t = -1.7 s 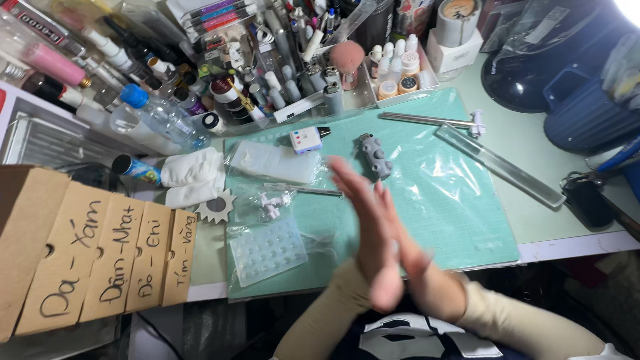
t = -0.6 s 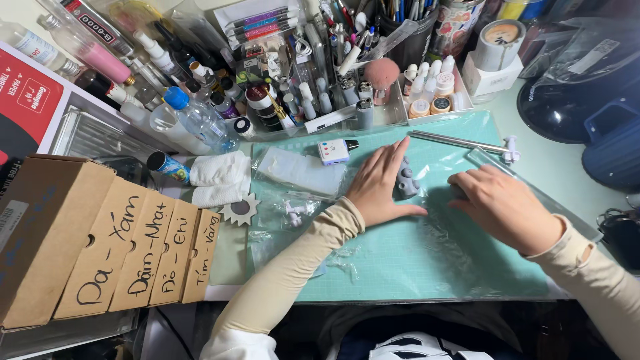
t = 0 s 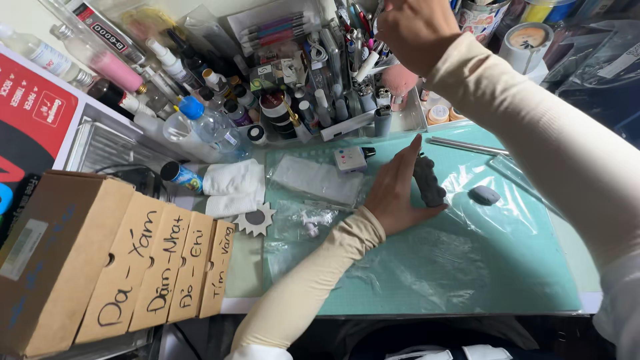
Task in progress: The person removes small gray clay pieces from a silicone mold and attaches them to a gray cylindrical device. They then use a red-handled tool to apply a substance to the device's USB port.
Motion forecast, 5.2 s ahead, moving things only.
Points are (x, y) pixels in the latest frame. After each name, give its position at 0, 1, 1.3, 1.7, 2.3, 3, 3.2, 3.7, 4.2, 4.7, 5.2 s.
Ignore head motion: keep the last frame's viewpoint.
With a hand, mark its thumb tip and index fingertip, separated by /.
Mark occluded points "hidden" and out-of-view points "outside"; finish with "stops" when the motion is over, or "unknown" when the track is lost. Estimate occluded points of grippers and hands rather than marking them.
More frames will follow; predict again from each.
gray clay-covered lighter: (428, 181) (404, 161) (439, 165) (444, 175) (442, 178) (463, 207) (462, 207) (457, 200) stops
red-handled sculpting tool: hidden hidden (578, 124) (580, 156) (583, 183) (561, 239) (560, 240) (556, 252) (547, 242) (543, 241) (545, 246)
left hand: (445, 211)/(416, 134) (432, 194)/(383, 125) (458, 204)/(417, 125) (463, 220)/(422, 140) (461, 236)/(417, 151) (484, 293)/(443, 200) (486, 291)/(444, 200) (486, 280)/(437, 197) (486, 273)/(433, 194) (486, 275)/(434, 196) (487, 278)/(433, 198)
right hand: (389, 32)/(395, 35) outside (572, 52)/(552, 60) (567, 120)/(524, 122) (576, 184)/(537, 170) (550, 242)/(533, 238) (552, 234)/(533, 238) (551, 241)/(534, 247) (547, 239)/(527, 238) (543, 236)/(523, 236) (544, 242)/(524, 240)

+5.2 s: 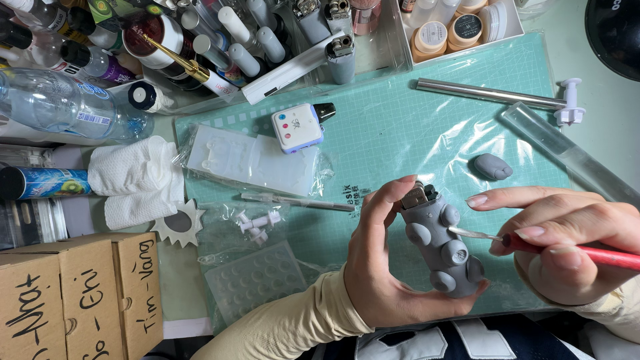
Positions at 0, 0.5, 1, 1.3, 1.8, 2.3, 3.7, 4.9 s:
gray clay-covered lighter: (440, 240) (441, 242) (444, 246) (443, 246) (445, 246) (469, 257) (463, 258) (460, 256)
red-handled sculpting tool: (565, 250) (566, 266) (565, 275) (568, 280) (567, 281) (613, 198) (603, 184) (604, 180)
left hand: (472, 296)/(402, 187) (470, 281)/(404, 196) (469, 276)/(409, 204) (468, 275)/(412, 206) (466, 278)/(416, 211) (453, 326)/(455, 187) (472, 329)/(467, 191) (468, 327)/(471, 194)
right hand: (566, 246)/(533, 232) (579, 266)/(543, 238) (565, 282)/(530, 242) (567, 278)/(542, 251) (560, 269)/(532, 254) (637, 189)/(604, 198) (574, 197)/(562, 204) (565, 196)/(559, 202)

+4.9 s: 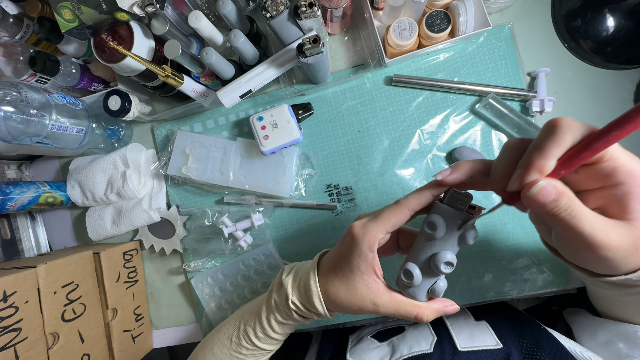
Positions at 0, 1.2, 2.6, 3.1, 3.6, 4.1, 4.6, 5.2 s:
gray clay-covered lighter: (438, 247) (438, 243) (422, 228) (424, 228) (424, 227) (424, 227) (419, 229) (418, 232)
red-handled sculpting tool: (570, 162) (580, 176) (561, 209) (561, 214) (561, 204) (568, 195) (571, 189) (569, 189)
left hand: (448, 317)/(446, 184) (449, 310)/(443, 180) (451, 300)/(417, 177) (453, 302)/(420, 174) (448, 296)/(420, 168) (449, 299)/(427, 172) (427, 297)/(431, 175) (424, 301)/(438, 171)
right hand: (534, 180)/(530, 187) (545, 191)/(536, 194) (518, 209)/(528, 197) (522, 216)/(527, 199) (531, 206)/(531, 200) (527, 198)/(531, 197) (523, 201)/(527, 198) (504, 202)/(512, 207)

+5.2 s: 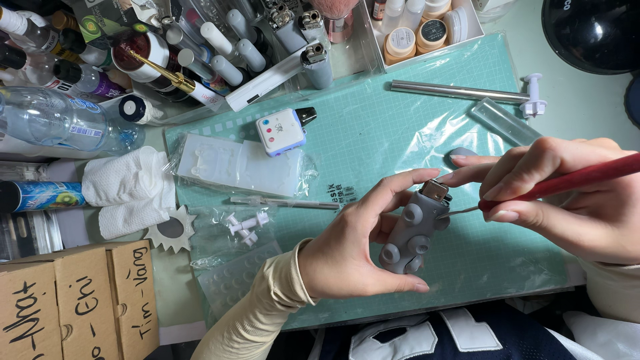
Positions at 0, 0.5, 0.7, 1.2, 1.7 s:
gray clay-covered lighter: (416, 229) (417, 223) (421, 229) (422, 235) (425, 245)
red-handled sculpting tool: (555, 186) (553, 210) (554, 236) (549, 250) (553, 260)
left hand: (422, 296)/(434, 171) (442, 300)/(417, 169) (441, 310)/(421, 174) (442, 308)/(430, 180) (442, 324)/(438, 191)
right hand: (496, 199)/(503, 204) (502, 191)/(521, 196) (526, 210)/(541, 206) (510, 231)/(516, 221) (513, 244)/(528, 228)

